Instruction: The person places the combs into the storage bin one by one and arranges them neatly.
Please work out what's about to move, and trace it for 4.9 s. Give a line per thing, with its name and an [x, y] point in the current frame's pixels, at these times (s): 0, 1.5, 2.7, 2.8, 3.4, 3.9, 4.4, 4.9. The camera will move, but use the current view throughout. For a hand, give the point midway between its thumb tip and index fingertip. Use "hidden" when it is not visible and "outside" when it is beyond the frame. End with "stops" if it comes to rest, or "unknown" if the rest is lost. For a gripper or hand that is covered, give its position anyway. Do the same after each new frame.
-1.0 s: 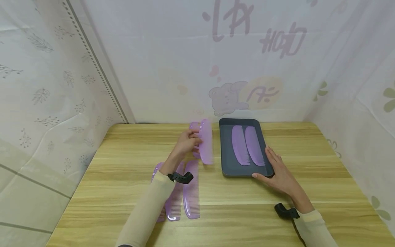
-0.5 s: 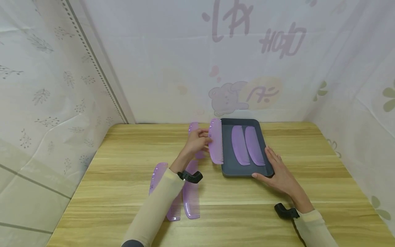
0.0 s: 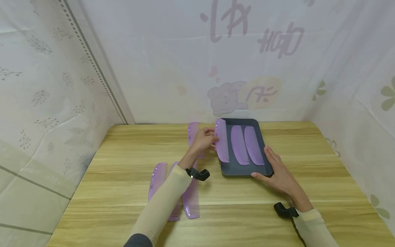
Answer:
purple plastic comb: [194, 137] [194, 137] [195, 141] [195, 141] [194, 143] [196, 141] [199, 141] [203, 140]
left hand: [213, 135] [197, 129] [189, 136] [189, 136] [184, 137] [187, 135] [189, 134] [193, 134]

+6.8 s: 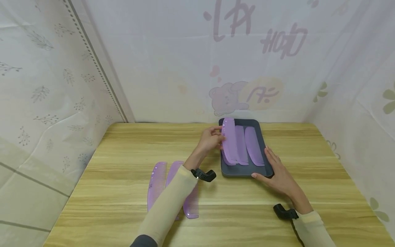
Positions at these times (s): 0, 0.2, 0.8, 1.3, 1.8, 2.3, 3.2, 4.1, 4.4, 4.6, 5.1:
purple plastic comb: [230, 141] [233, 140] [241, 142] [246, 143] [253, 144] stops
left hand: [220, 133] [223, 133] [232, 134] [237, 136] [242, 136] [245, 132] [234, 137] [209, 145] [195, 147] [188, 149] [171, 155]

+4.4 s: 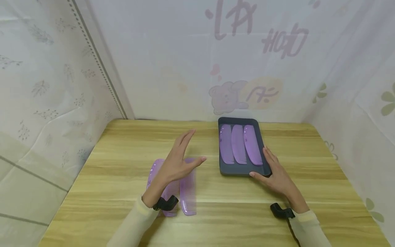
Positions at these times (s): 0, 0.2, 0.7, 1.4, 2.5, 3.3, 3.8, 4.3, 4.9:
purple plastic comb: [154, 173] [154, 173] [154, 173] [154, 173] [154, 185] [153, 180] [155, 175] [164, 172] [171, 171]
left hand: [195, 145] [187, 147] [171, 152] [151, 164] [148, 177] [144, 170] [146, 163] [153, 160] [163, 160]

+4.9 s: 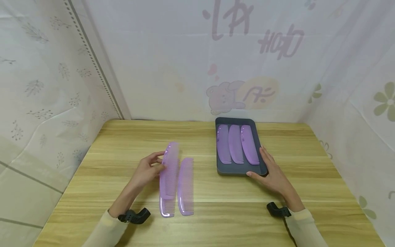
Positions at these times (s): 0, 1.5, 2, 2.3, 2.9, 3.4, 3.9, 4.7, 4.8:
purple plastic comb: [169, 171] [197, 157] [208, 150] [213, 146] [222, 140] [228, 138] [234, 141] [236, 143] [236, 143]
left hand: [160, 160] [189, 147] [199, 140] [204, 138] [212, 131] [219, 129] [224, 131] stops

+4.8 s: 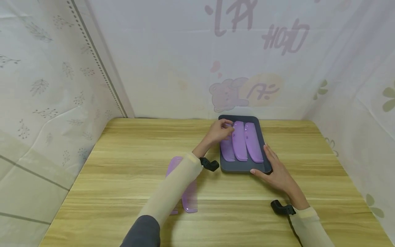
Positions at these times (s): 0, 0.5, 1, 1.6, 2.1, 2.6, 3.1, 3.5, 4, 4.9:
purple plastic comb: [173, 167] [173, 167] [173, 167] [173, 167] [173, 167] [173, 167] [173, 167] [173, 186] stops
left hand: [229, 126] [223, 129] [214, 132] unknown

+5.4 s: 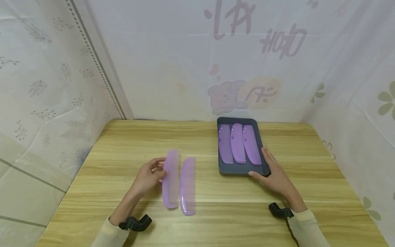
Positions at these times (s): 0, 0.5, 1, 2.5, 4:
purple plastic comb: [171, 179] [174, 174] [182, 170] [210, 147] [225, 143]
left hand: [161, 166] [165, 162] [172, 158] [200, 137] [210, 127]

